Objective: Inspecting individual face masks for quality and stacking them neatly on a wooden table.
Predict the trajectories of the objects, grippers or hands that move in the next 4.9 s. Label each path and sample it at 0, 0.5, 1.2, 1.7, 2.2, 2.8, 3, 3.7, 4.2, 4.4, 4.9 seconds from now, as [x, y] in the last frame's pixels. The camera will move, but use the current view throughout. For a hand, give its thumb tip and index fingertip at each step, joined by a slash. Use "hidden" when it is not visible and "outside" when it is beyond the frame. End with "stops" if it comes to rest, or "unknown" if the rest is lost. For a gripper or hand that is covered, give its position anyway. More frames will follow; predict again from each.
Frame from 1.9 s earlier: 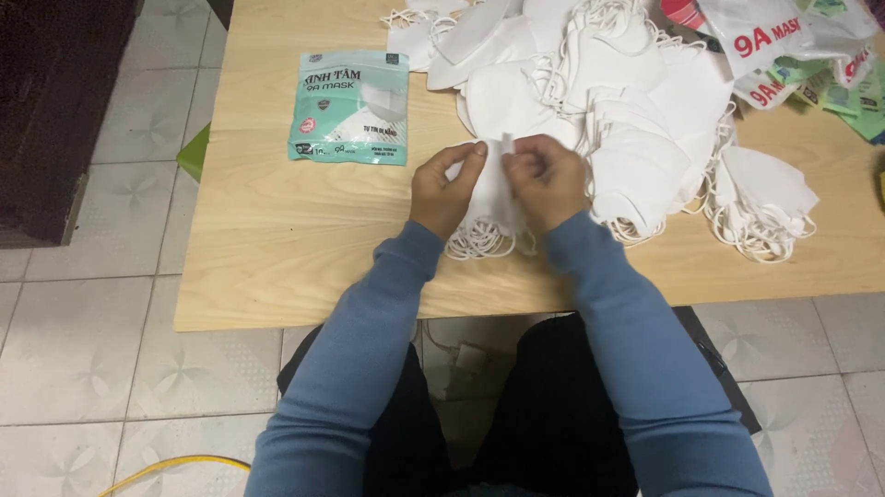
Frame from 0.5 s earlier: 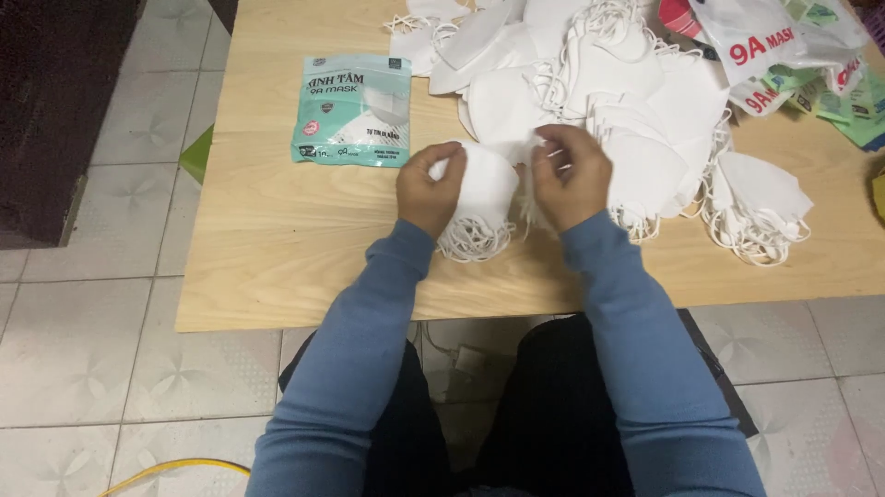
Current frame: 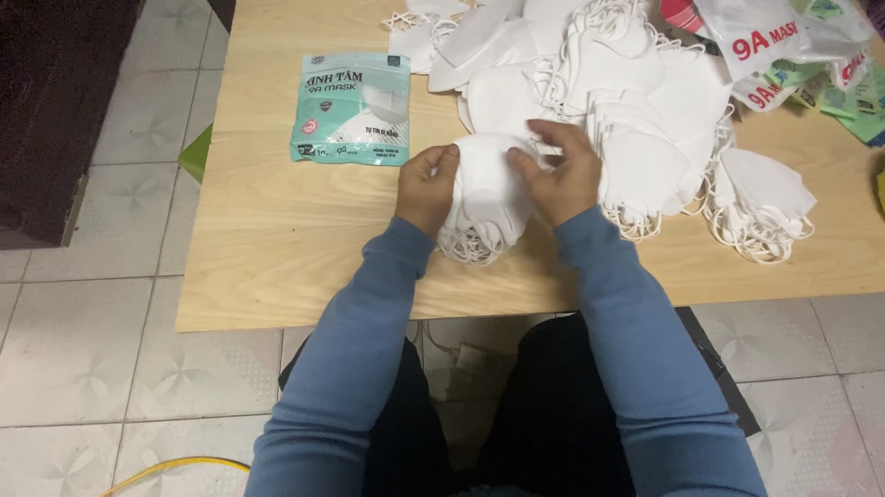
stack of white face masks: [484, 191] [484, 180] [477, 178] [416, 129] [425, 137] [462, 171] [462, 171] [450, 165] [448, 173] [471, 174] [455, 172]
bundle of white face masks: hidden hidden hidden [465, 210] [525, 184] [532, 213] stops
white face mask: hidden hidden hidden hidden hidden hidden hidden [529, 175] [503, 139] [475, 167] hidden
left hand: [447, 147]/[460, 149] [419, 135]/[440, 148] [455, 150]/[449, 152] [377, 130]/[382, 114] [384, 133]/[391, 116] [454, 140]/[440, 137] [435, 154]/[427, 133] [415, 151]/[426, 135] [439, 127]/[433, 135] [444, 141]/[441, 141] [423, 142]/[424, 132]
right hand: [512, 152]/[532, 123] [548, 156]/[548, 153] [530, 149]/[526, 142] [465, 199]/[503, 162] [548, 172]/[571, 142] [522, 148]/[528, 135] [511, 152]/[523, 140] [566, 173]/[569, 155] [554, 137]/[558, 130] [514, 161]/[516, 154] [554, 185]/[574, 159]

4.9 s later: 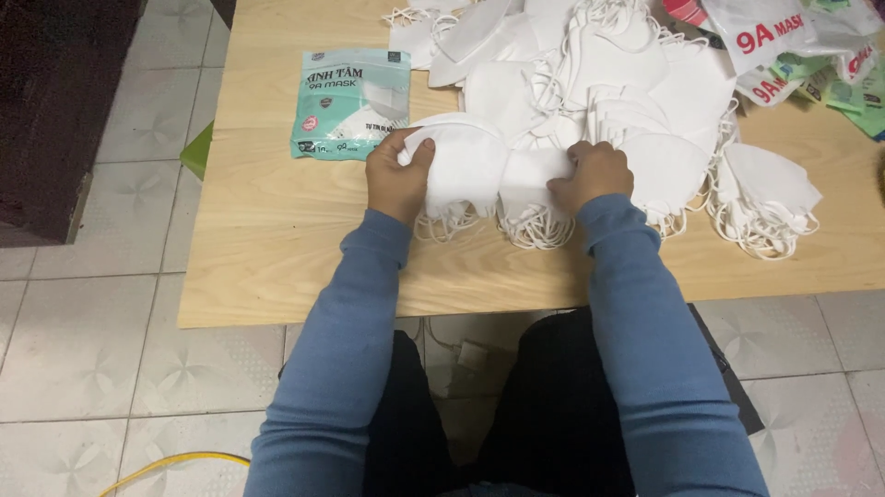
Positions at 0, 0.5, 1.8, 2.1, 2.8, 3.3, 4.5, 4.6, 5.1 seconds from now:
stack of white face masks: [456, 168] [454, 165] [461, 170] [459, 167] [475, 179] [476, 172] [447, 172] [447, 173] [455, 179]
white face mask: [536, 177] [552, 133] hidden hidden hidden hidden hidden hidden hidden
white face mask: hidden hidden [557, 120] [558, 107] [492, 154] [496, 154] hidden hidden hidden
white face mask: hidden hidden hidden hidden hidden hidden [540, 160] [545, 150] [503, 147]
left hand: [425, 139]/[425, 129] [419, 146]/[431, 131] [425, 135]/[425, 133] [420, 135]/[418, 135] [440, 139]/[442, 149] [438, 134]/[445, 146] [418, 144]/[422, 115] [414, 140]/[406, 97] [432, 121]/[442, 136]
right hand: [557, 182]/[578, 155] [593, 125]/[603, 119] [599, 120]/[619, 114] [602, 108]/[613, 103] [528, 142]/[537, 134] [538, 135]/[544, 129] [569, 147]/[583, 128] [576, 132]/[594, 117] [543, 130]/[558, 113]

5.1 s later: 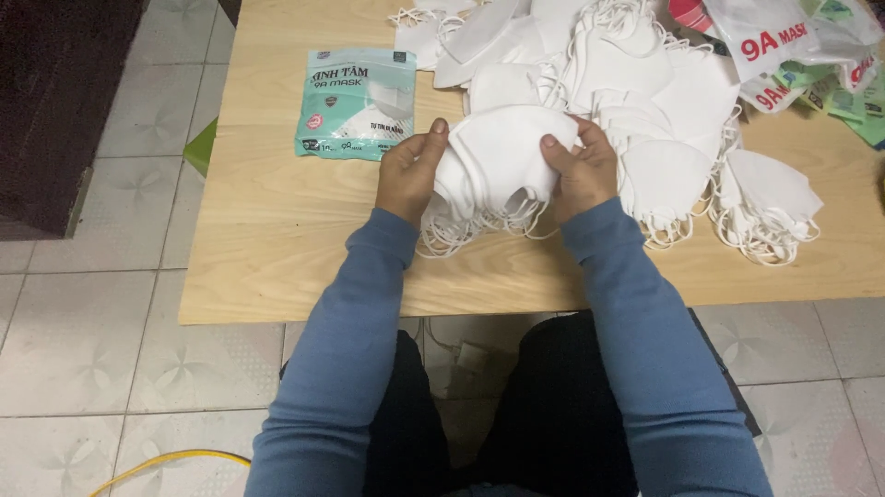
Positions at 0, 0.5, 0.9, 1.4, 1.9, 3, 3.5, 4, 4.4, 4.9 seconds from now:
stack of white face masks: [460, 179] [464, 168] [483, 173] [459, 166] [455, 168] [463, 173] [459, 156] [404, 116] [410, 124] [402, 128]
thick bundle of white face masks: hidden hidden hidden hidden hidden hidden hidden [447, 210] [553, 135] [568, 131]
white face mask: [509, 149] [551, 131] [500, 156] hidden hidden hidden hidden hidden hidden hidden
white face mask: [517, 202] [517, 202] [526, 193] [535, 184] [544, 141] [509, 146] hidden hidden hidden hidden
left hand: [439, 121]/[448, 136] [428, 134]/[439, 137] [461, 140]/[454, 143] [427, 144]/[421, 134] [418, 149]/[417, 107] [431, 139]/[441, 149] [427, 142]/[409, 104] [369, 125]/[320, 90] [373, 124]/[322, 92] [376, 136]/[335, 96]
right hand: [549, 133]/[564, 116] [586, 121]/[591, 113] [533, 139]/[539, 130] [544, 177]/[577, 138] [585, 127]/[591, 123] [555, 132]/[549, 124] [516, 146]/[513, 139] [458, 203]/[491, 166] [577, 148]/[616, 125] [461, 205]/[462, 169]

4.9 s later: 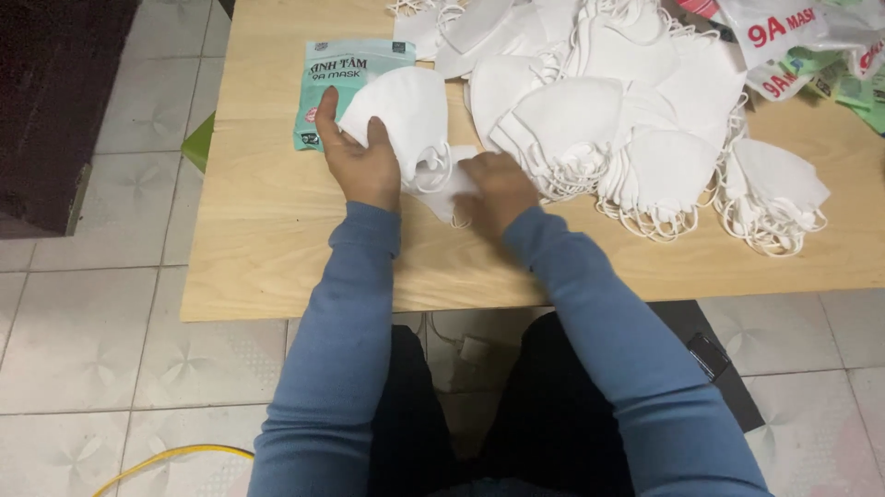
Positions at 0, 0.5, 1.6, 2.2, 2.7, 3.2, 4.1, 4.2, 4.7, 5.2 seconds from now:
stack of white face masks: [401, 121] [362, 110] [454, 156] [458, 158] [456, 159] [448, 159] [437, 137] [437, 143] [436, 157] [452, 144]
white face mask: [449, 191] [457, 187] [464, 144] hidden hidden hidden hidden hidden hidden hidden
left hand: [374, 130]/[332, 90] [346, 120]/[342, 92] [451, 130]/[438, 127] [425, 141]/[438, 124] [422, 140]/[435, 124] [408, 142]/[415, 130] [406, 132]/[410, 136] [405, 131]/[410, 137] [400, 152]/[388, 91] [427, 142]/[426, 139]
right hand: [462, 199]/[463, 161] [492, 187]/[489, 184] [484, 171]/[485, 159] [552, 155]/[556, 147] [549, 160]/[556, 153] [546, 144]/[547, 140] [482, 135]/[484, 122] [534, 144]/[530, 122] [553, 135]/[552, 125] [447, 180]/[446, 171]

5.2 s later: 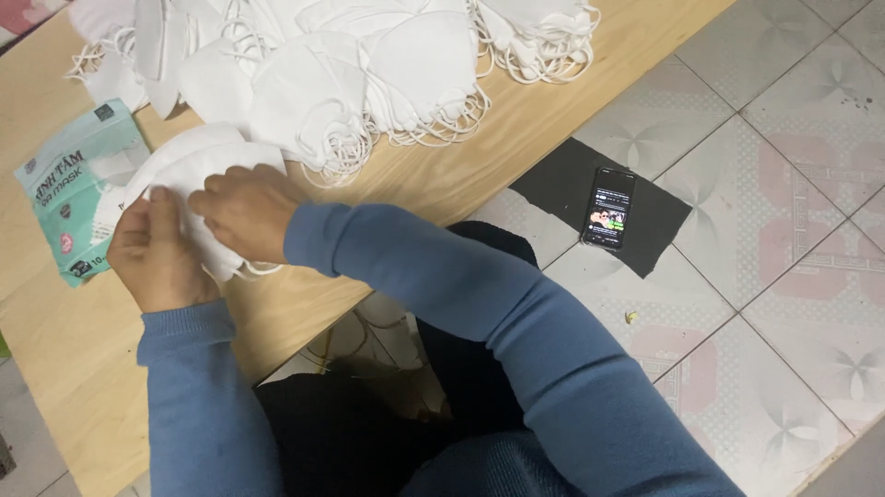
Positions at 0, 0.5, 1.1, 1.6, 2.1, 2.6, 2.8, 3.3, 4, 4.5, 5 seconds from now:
stack of white face masks: [194, 179] [191, 205] [203, 197] [224, 198] [223, 195] [232, 197] [230, 196] [224, 197] [233, 196] [226, 197] [230, 187]
white face mask: hidden hidden hidden hidden hidden [315, 103] [313, 103] [252, 95] [227, 179] hidden hidden
white face mask: hidden hidden hidden hidden hidden hidden hidden hidden [317, 105] [253, 78] [224, 170]
left hand: [158, 197]/[163, 191] [142, 228]/[78, 188] [156, 217]/[149, 194] [184, 180]/[186, 184] [177, 207]/[128, 171] [187, 206]/[187, 187] [185, 204]/[188, 187] [178, 202]/[176, 186] [186, 200]/[177, 188] [183, 204]/[181, 186] [172, 192]/[176, 184]
right hand: [214, 217]/[208, 209] [305, 130]/[299, 126] [303, 116]/[296, 107] [241, 212]/[242, 199] [348, 107]/[338, 54] [356, 99]/[336, 62] [350, 82]/[337, 72] [308, 54]/[307, 45] [342, 119]/[337, 81] [301, 74]/[304, 66] [289, 108]/[299, 89]

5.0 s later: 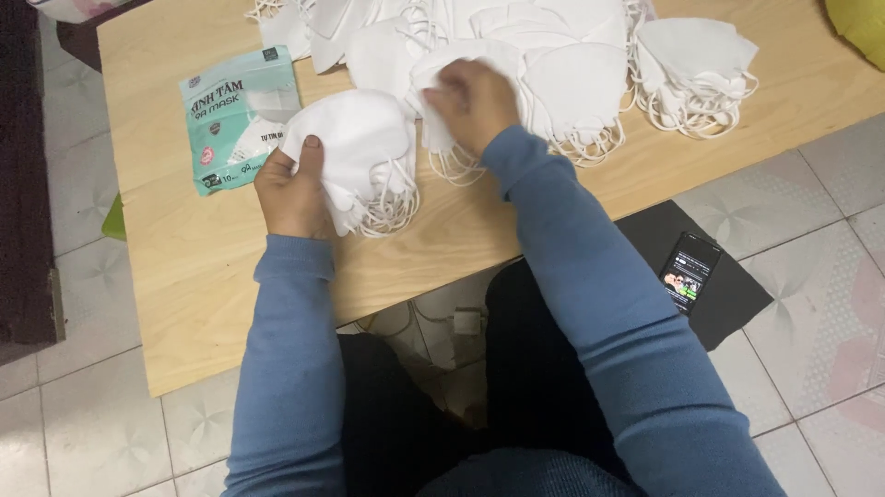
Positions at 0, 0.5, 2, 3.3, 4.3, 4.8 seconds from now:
stack of white face masks: [357, 152] [382, 166] [365, 167] [372, 161] [369, 163] [363, 175]
left hand: [310, 144]/[312, 137] [340, 153]/[339, 143] [341, 150]/[330, 137] [308, 135]/[336, 140] [290, 131]/[285, 114] [323, 162]/[331, 144]
right hand: [430, 93]/[443, 78] [493, 97]/[494, 84] [380, 142]/[388, 130] [418, 101]/[416, 94] [410, 109]/[412, 104] [463, 84]/[477, 28]

